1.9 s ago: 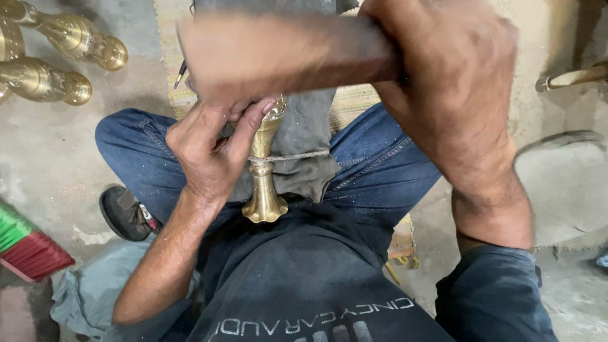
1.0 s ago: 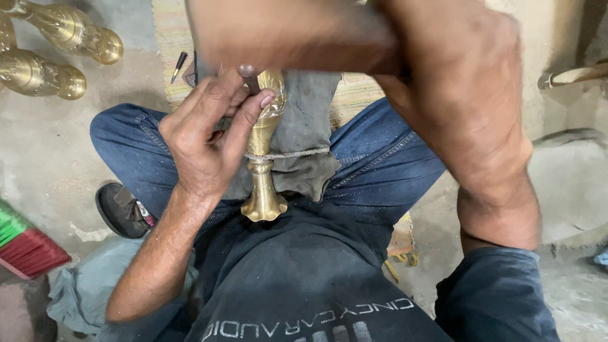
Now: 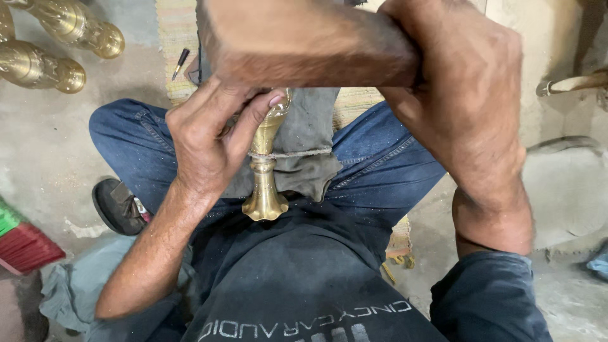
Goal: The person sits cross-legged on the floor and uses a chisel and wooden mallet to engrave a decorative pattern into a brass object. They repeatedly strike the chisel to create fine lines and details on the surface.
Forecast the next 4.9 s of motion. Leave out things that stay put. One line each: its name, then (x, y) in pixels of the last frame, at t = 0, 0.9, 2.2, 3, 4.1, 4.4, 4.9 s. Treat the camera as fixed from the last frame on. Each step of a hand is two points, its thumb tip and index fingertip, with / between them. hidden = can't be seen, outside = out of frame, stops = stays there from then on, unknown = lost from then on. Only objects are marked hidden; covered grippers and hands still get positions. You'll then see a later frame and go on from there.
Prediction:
wooden block mallet: (318, 46) (338, 38) (340, 50) (416, 27) (382, 25) (345, 55) (348, 47)
dark metal chisel: (264, 84) (272, 77) hidden (283, 82) (284, 75) (283, 92) (283, 84)
left hand: (275, 97)/(262, 83) (279, 98)/(266, 68) (287, 98)/(276, 75) (288, 100)/(274, 71) (291, 100)/(277, 70) (290, 102)/(277, 78) (291, 103)/(283, 75)
right hand: (408, 72)/(402, 42) (402, 67)/(409, 26) (417, 71)/(415, 36) (411, 67)/(425, 17) (400, 63)/(419, 9) (418, 72)/(418, 46) (418, 74)/(420, 36)

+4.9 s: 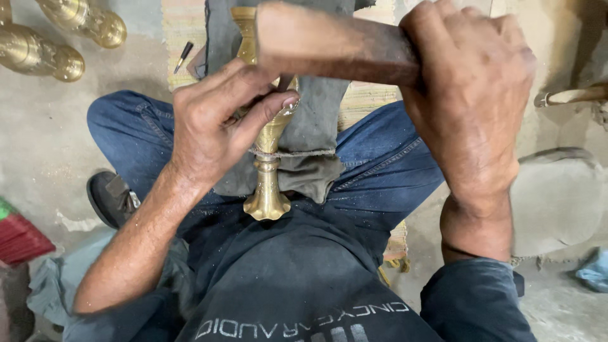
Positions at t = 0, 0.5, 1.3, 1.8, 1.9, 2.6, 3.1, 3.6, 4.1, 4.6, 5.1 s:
wooden block mallet: (350, 49) (356, 49) (350, 50) (349, 52) (389, 38) (402, 41) (377, 41) (357, 56) (368, 53) (442, 44) (463, 42)
dark metal chisel: (284, 84) (283, 88) (285, 89) (287, 88) (292, 83) (295, 79) (297, 81) (294, 90) (298, 87) (304, 84) (307, 81)
left hand: (291, 103)/(284, 74) (287, 102)/(279, 71) (288, 106)/(280, 73) (289, 107)/(283, 76) (290, 108)/(287, 71) (290, 109)/(289, 71) (292, 111)/(291, 76) (292, 109)/(293, 76) (289, 109)/(294, 79) (293, 110)/(297, 78) (295, 110)/(300, 70)
right hand: (418, 80)/(422, 42) (425, 79)/(431, 43) (413, 75)/(422, 50) (416, 75)/(422, 43) (406, 77)/(423, 27) (408, 77)/(423, 29) (401, 72)/(413, 42) (409, 73)/(421, 52) (411, 75)/(420, 49) (407, 65)/(430, 44) (407, 74)/(424, 58)

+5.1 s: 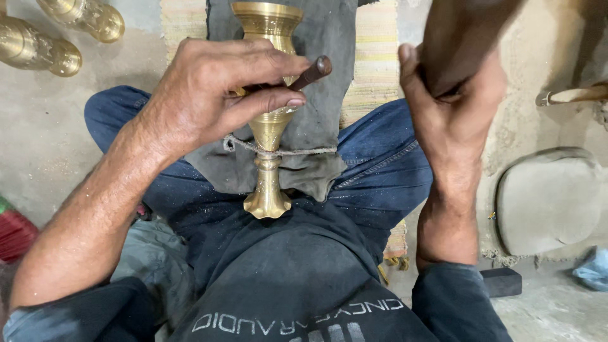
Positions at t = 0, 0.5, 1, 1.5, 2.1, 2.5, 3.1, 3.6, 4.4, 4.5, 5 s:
wooden block mallet: (465, 40) (457, 49) (400, 68) (370, 70) (427, 61) (365, 73) (449, 65) (370, 79) (464, 60) (372, 74) (387, 79)
dark metal chisel: (308, 77) (307, 76) (256, 29) (304, 79) (301, 78) (295, 88) (299, 96) (297, 87) (307, 81) (299, 87) (308, 89)
left hand: (295, 106)/(300, 66) (294, 107)/(302, 64) (266, 61)/(270, 24) (290, 109)/(299, 68) (288, 110)/(297, 72) (291, 110)/(297, 69) (284, 118)/(295, 81) (290, 113)/(299, 72) (289, 114)/(300, 73) (291, 114)/(304, 76) (286, 117)/(298, 81)
right hand: (408, 72)/(426, 55) (415, 80)/(438, 49) (390, 87)/(411, 71) (377, 92)/(397, 69) (401, 78)/(426, 65) (398, 84)/(423, 71) (400, 92)/(433, 71) (402, 94)/(422, 78) (407, 91)/(428, 71) (409, 92)/(426, 72) (399, 77)/(432, 64)

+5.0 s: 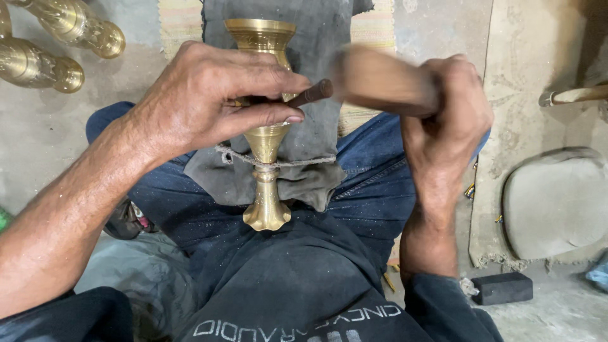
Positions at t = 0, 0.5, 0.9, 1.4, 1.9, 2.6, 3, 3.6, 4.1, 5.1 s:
wooden block mallet: (388, 84) (374, 78) (445, 75) (481, 54) (404, 77) (374, 75) (481, 59) (391, 85) (420, 78) (445, 87)
left hand: (287, 124)/(298, 88) (294, 118)/(303, 78) (291, 124)/(304, 86) (293, 123)/(308, 84) (294, 121)/(309, 83) (295, 121)/(310, 82) stops
right hand: (399, 81)/(432, 67) (395, 97)/(415, 85) (403, 85)/(427, 75) (405, 93)/(429, 78) (401, 88)/(421, 80) (398, 90)/(421, 80) (403, 94)/(424, 87) (400, 89)/(427, 79) (397, 82)/(420, 82) (397, 96)/(415, 89)

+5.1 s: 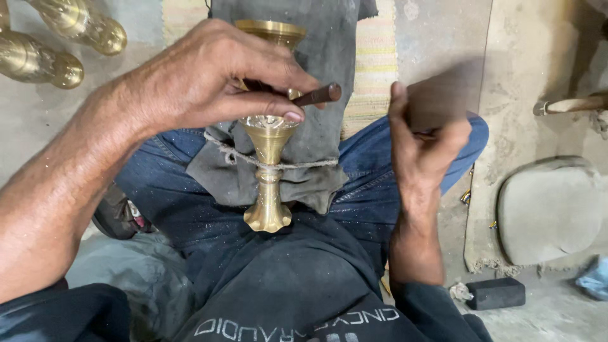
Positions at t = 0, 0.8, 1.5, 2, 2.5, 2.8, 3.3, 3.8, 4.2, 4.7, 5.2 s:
wooden block mallet: (442, 95) (323, 56) (324, 54) (367, 60) (379, 66) (403, 69) (368, 73) (378, 73) (368, 76) (414, 69) (382, 70)
dark metal chisel: (314, 97) (202, 40) (261, 43) (309, 71) (314, 74) (314, 79) (310, 77) (311, 77) (309, 76) (312, 71) (313, 71)
engraved brass vase: (270, 127) (274, 119) (272, 117) (258, 124) stops
left hand: (294, 122)/(314, 86) (195, 18)/(191, 3) (269, 81)/(266, 47) (295, 106)/(306, 72) (295, 107)/(303, 74) (294, 109)/(303, 76) (290, 110)/(300, 77) stops
right hand: (394, 102)/(413, 96) (315, 108)/(353, 37) (307, 109)/(340, 35) (357, 102)/(380, 72) (369, 98)/(393, 79) (375, 100)/(403, 90) (379, 106)/(398, 93) (377, 105)/(404, 96) (372, 108)/(395, 101) (378, 106)/(402, 83) (374, 105)/(395, 89)

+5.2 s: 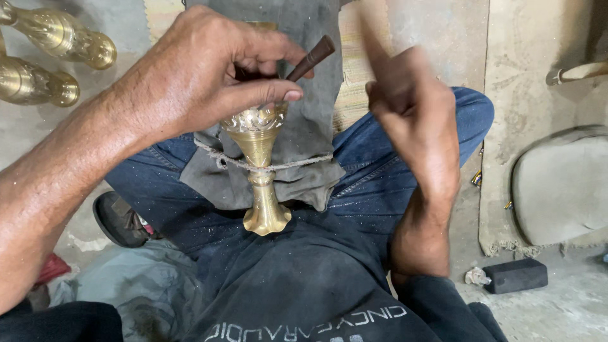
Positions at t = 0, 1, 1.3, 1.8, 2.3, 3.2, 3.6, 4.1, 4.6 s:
wooden block mallet: (382, 52) (371, 54) (428, 41) (424, 41) (359, 50) (385, 38) (416, 36) (361, 41) (362, 39)
dark metal chisel: (309, 61) (308, 61) (307, 58) (306, 52) (302, 56) (303, 52) stops
left hand: (290, 99)/(296, 64) (291, 96)/(296, 60) (289, 94)/(294, 59) (286, 93)/(290, 57) (286, 95)/(285, 58) (291, 91)/(290, 54) stops
right hand: (377, 89)/(397, 70) (378, 82)/(401, 74) (380, 80)/(397, 63) (380, 76)/(395, 64) (376, 84)/(397, 68) (373, 76)/(394, 55) (373, 75)/(393, 64) (377, 75)/(396, 51) (380, 70)/(395, 59)

